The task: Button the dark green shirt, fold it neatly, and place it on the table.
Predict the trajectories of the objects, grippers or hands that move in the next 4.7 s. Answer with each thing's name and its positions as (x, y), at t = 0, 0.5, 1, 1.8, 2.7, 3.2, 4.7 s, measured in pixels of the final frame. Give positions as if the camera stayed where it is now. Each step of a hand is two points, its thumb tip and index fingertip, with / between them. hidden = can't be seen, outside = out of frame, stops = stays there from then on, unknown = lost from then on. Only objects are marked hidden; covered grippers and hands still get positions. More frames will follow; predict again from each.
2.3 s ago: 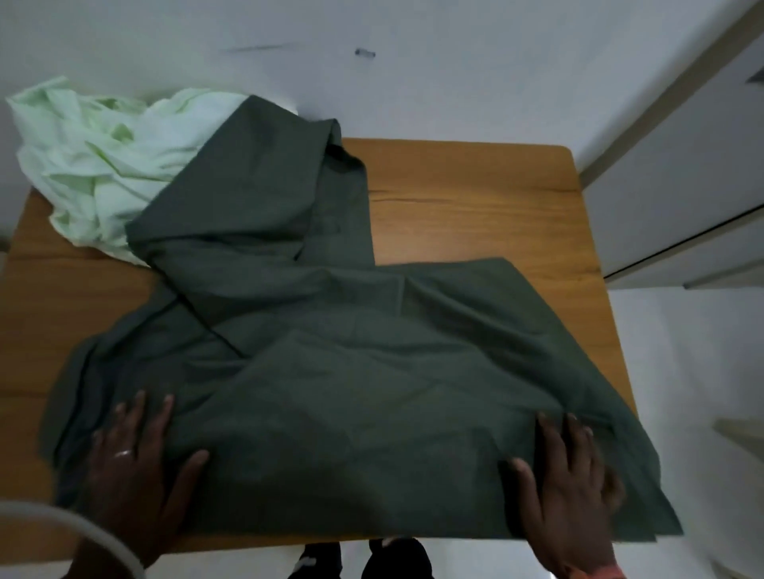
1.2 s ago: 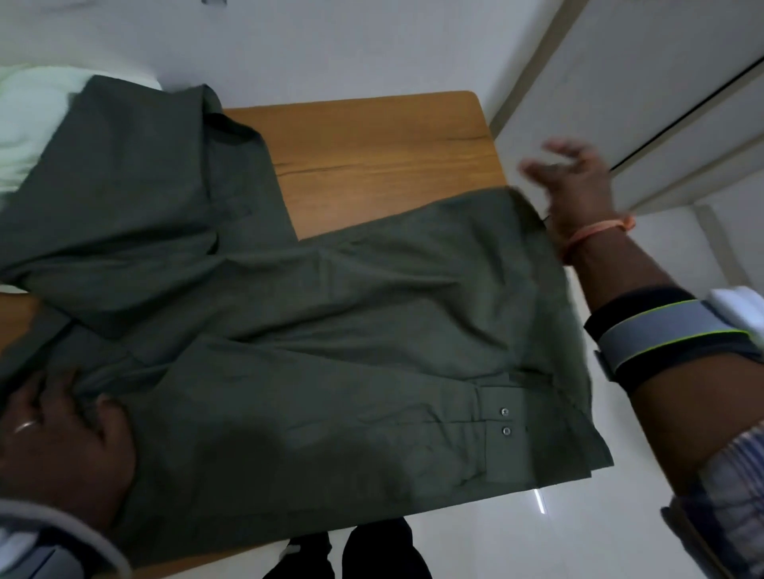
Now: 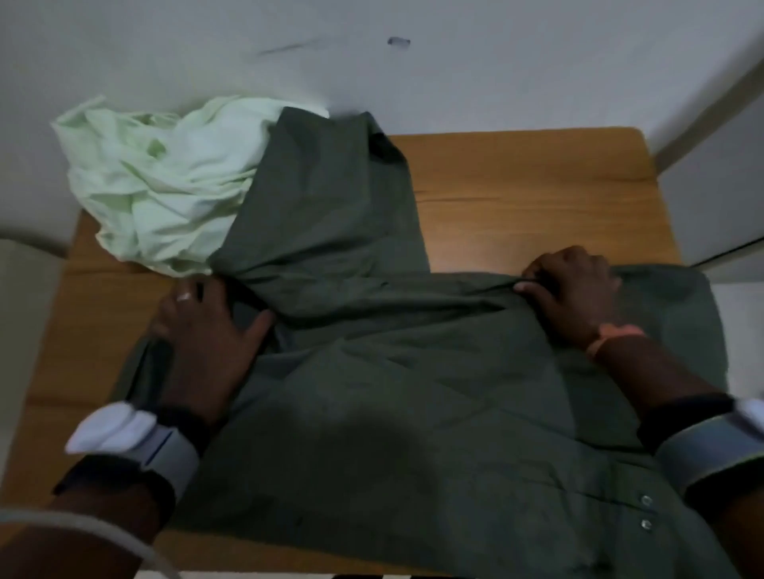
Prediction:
dark green shirt: (394, 394) (384, 381) (394, 419) (340, 434) (406, 405) (440, 390) (386, 369)
left hand: (268, 312)/(223, 294) (149, 287)/(155, 283) (247, 469)/(208, 416) (260, 460)/(241, 403) (353, 292)/(342, 279) (312, 275)/(319, 268) (271, 63)/(263, 51)
right hand: (515, 289)/(527, 287) (547, 241)/(555, 247) (460, 458)/(476, 405) (282, 318)/(291, 285) (582, 295)/(601, 293) (604, 285)/(613, 293) (565, 277)/(582, 264)

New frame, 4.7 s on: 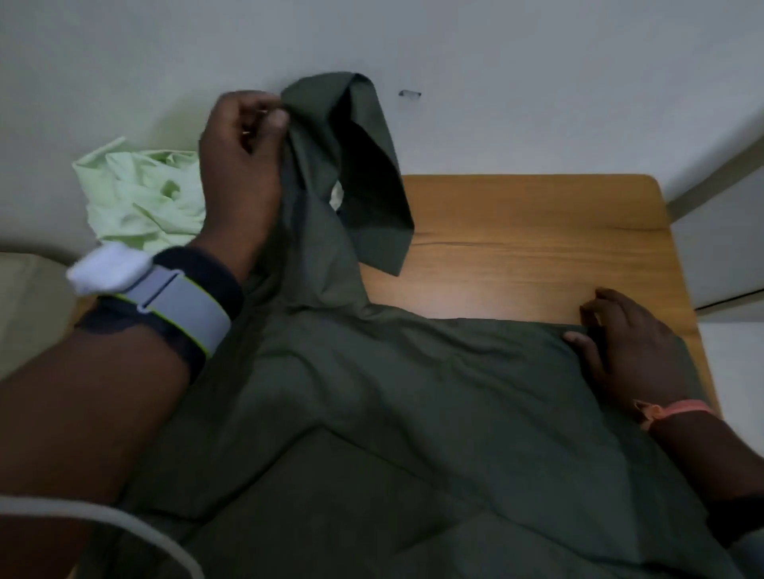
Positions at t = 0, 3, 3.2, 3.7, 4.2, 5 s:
dark green shirt: (382, 424) (371, 536) (371, 550) (401, 546) (387, 549) (387, 421)
left hand: (281, 122)/(274, 110) (160, 503)/(158, 497) (188, 533)/(211, 471) (284, 485)/(262, 480) (296, 524)/(312, 456) (306, 397)/(293, 346)
right hand: (572, 331)/(591, 316) (735, 568)/(645, 512) (712, 569)/(659, 525) outside/(702, 560) (644, 560)/(720, 544) (625, 402)/(671, 379)

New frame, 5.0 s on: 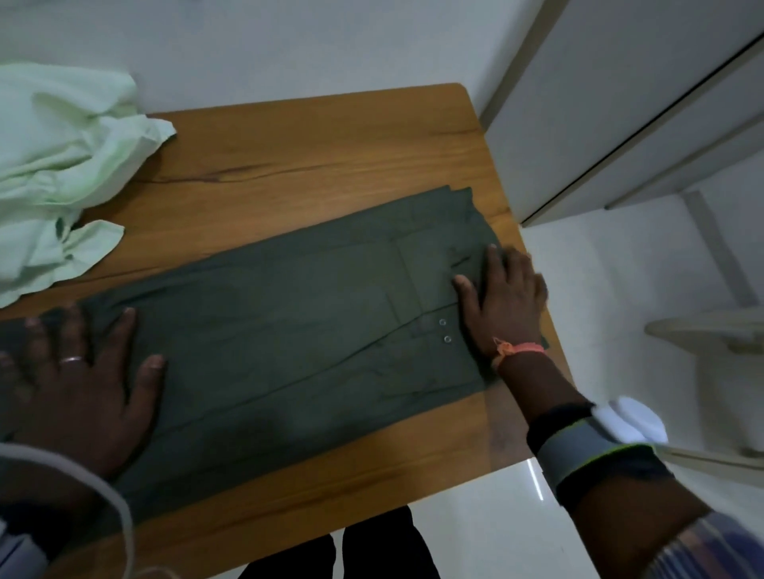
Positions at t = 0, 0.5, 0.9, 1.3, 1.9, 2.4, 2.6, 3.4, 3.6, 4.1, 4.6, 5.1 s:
dark green shirt: (257, 352) (242, 322) (203, 314) (161, 315) (243, 393) (191, 371) (258, 363) (240, 387) (220, 401) (203, 404) (84, 440) (73, 434)
left hand: (156, 354)/(130, 309) (420, 243)/(416, 255) (352, 235)/(336, 224) (371, 237)/(379, 192) (363, 214)/(355, 216) (380, 270)/(343, 264) unknown
right hand: (460, 275)/(493, 249) (448, 293)/(445, 253) (336, 356)/(336, 319) (369, 337)/(396, 312) (358, 385)/(382, 330) (386, 361)/(399, 334) (439, 346)/(430, 311) (274, 454)/(289, 411) (271, 460)/(297, 384) (340, 410)/(363, 388) outside/(39, 552) (84, 546)/(111, 451)

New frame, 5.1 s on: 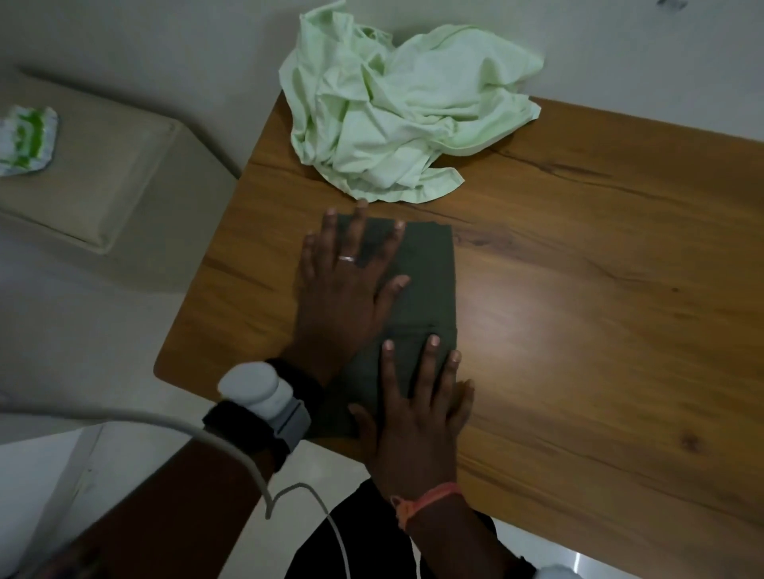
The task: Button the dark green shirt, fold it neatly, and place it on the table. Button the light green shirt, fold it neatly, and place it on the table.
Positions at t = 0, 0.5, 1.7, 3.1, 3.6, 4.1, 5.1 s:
dark green shirt: (388, 320) (377, 335) (672, 357) outside outside outside outside
light green shirt: (400, 105) (400, 105) (400, 105) (400, 105) (400, 105) (402, 127) outside
left hand: (399, 274)/(389, 224) (416, 287)/(431, 199) (558, 344)/(592, 327) (752, 153)/(720, 113) (648, 158)/(638, 140) (433, 135)/(416, 127) unknown
right hand: (357, 400)/(396, 347) (386, 400)/(458, 374) outside outside outside (519, 235)/(515, 208) unknown

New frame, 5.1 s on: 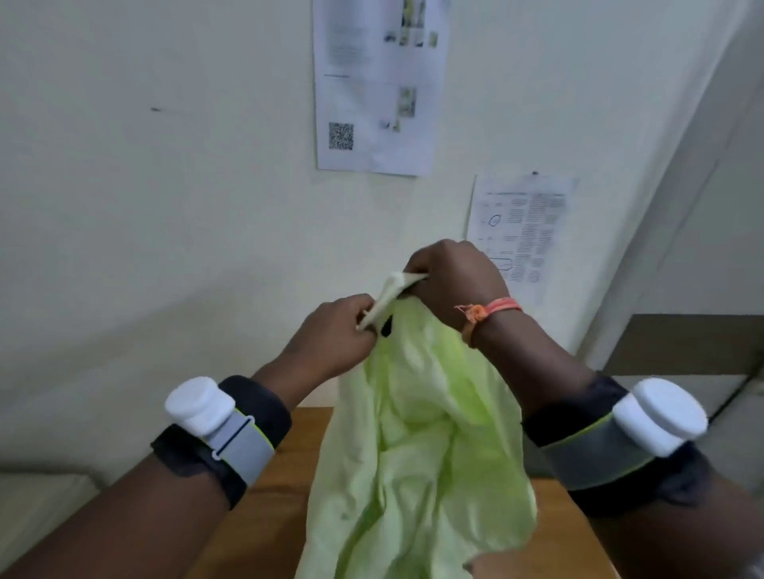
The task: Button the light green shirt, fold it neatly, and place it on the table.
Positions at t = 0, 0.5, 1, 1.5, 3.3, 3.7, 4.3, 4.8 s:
light green shirt: (418, 442) (392, 389) hidden hidden hidden hidden (401, 510) (404, 509)
left hand: (378, 327)/(377, 327) (318, 264)/(312, 269) unknown
right hand: (401, 289)/(405, 283) (536, 255)/(534, 258) unknown

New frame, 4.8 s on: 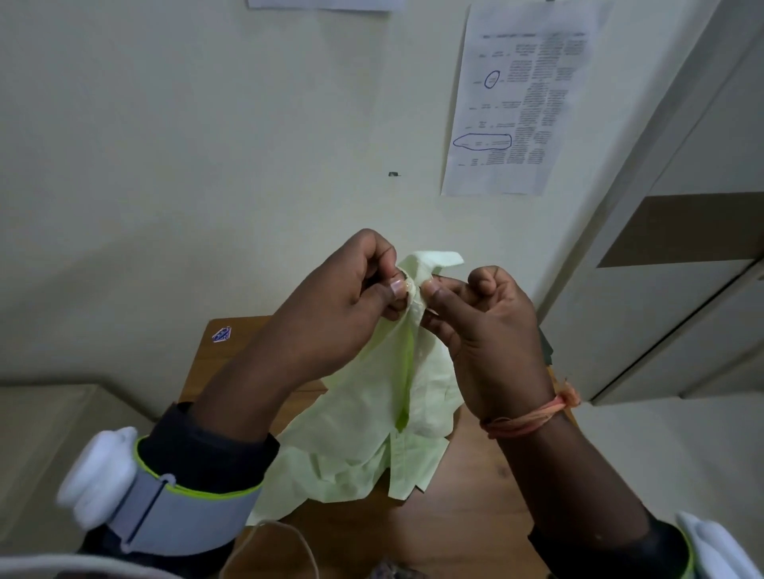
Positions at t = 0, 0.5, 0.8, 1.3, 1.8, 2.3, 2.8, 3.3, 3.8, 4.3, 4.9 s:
light green shirt: (376, 412) (372, 418) (371, 428) (381, 433) (383, 416) (408, 413) (405, 428) (420, 438) (430, 427) (442, 426) (433, 396)
left hand: (395, 282)/(392, 280) (401, 292)/(394, 289) (396, 301)/(391, 293) (393, 320)/(395, 315) (425, 303)/(457, 269) (452, 284)/(461, 277) (433, 274)/(438, 271) (440, 278)/(445, 280) (436, 280)/(441, 267) (465, 285)/(494, 252) (449, 237)/(462, 247)
right hand: (429, 288)/(478, 289) (427, 291)/(476, 305) (424, 303)/(467, 315) (405, 334)/(445, 316) (440, 312)/(469, 304) (473, 279)/(517, 304) (458, 275)/(496, 281) (463, 276)/(467, 274) (461, 272)/(467, 265) (473, 262)/(495, 277) (474, 259)/(474, 229)

